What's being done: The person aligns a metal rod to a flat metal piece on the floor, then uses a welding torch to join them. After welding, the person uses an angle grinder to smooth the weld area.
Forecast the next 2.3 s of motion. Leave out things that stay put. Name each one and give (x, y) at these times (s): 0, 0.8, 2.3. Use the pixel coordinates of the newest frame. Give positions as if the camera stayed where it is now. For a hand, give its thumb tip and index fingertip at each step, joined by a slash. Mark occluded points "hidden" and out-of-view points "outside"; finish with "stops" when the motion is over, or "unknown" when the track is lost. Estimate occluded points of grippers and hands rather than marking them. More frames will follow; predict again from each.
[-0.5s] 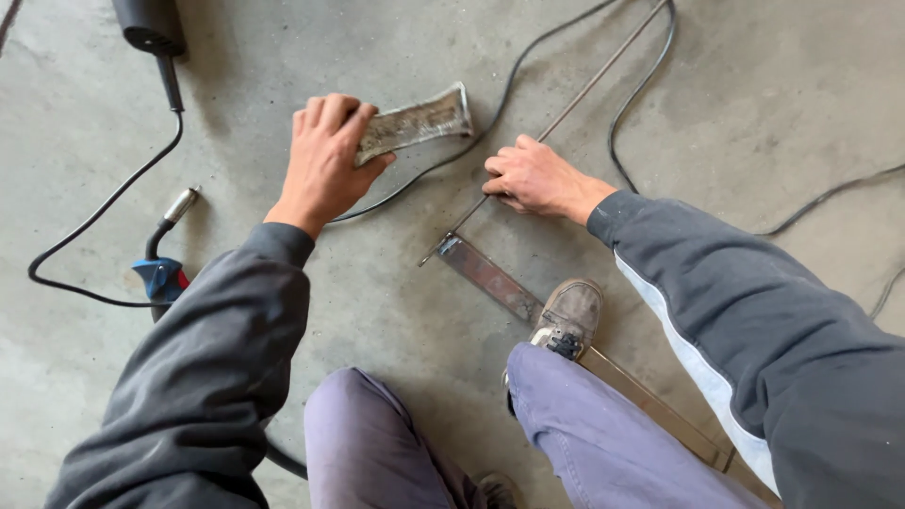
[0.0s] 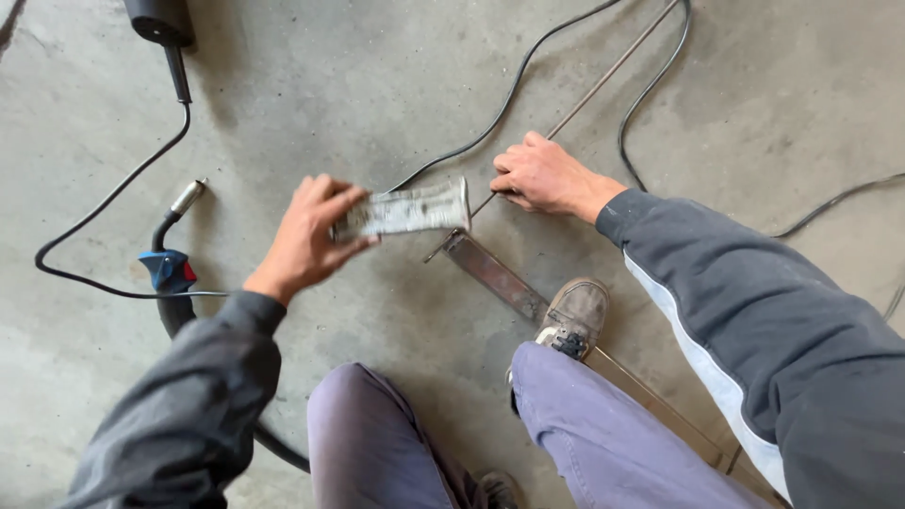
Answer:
orange and silver metal block: (402, 212) (417, 251) (413, 261)
left hand: (375, 242)/(369, 193) (392, 287)/(395, 264) (349, 350)/(283, 332)
right hand: (506, 192)/(510, 188) (502, 188)/(510, 185) (557, 145)/(546, 125)

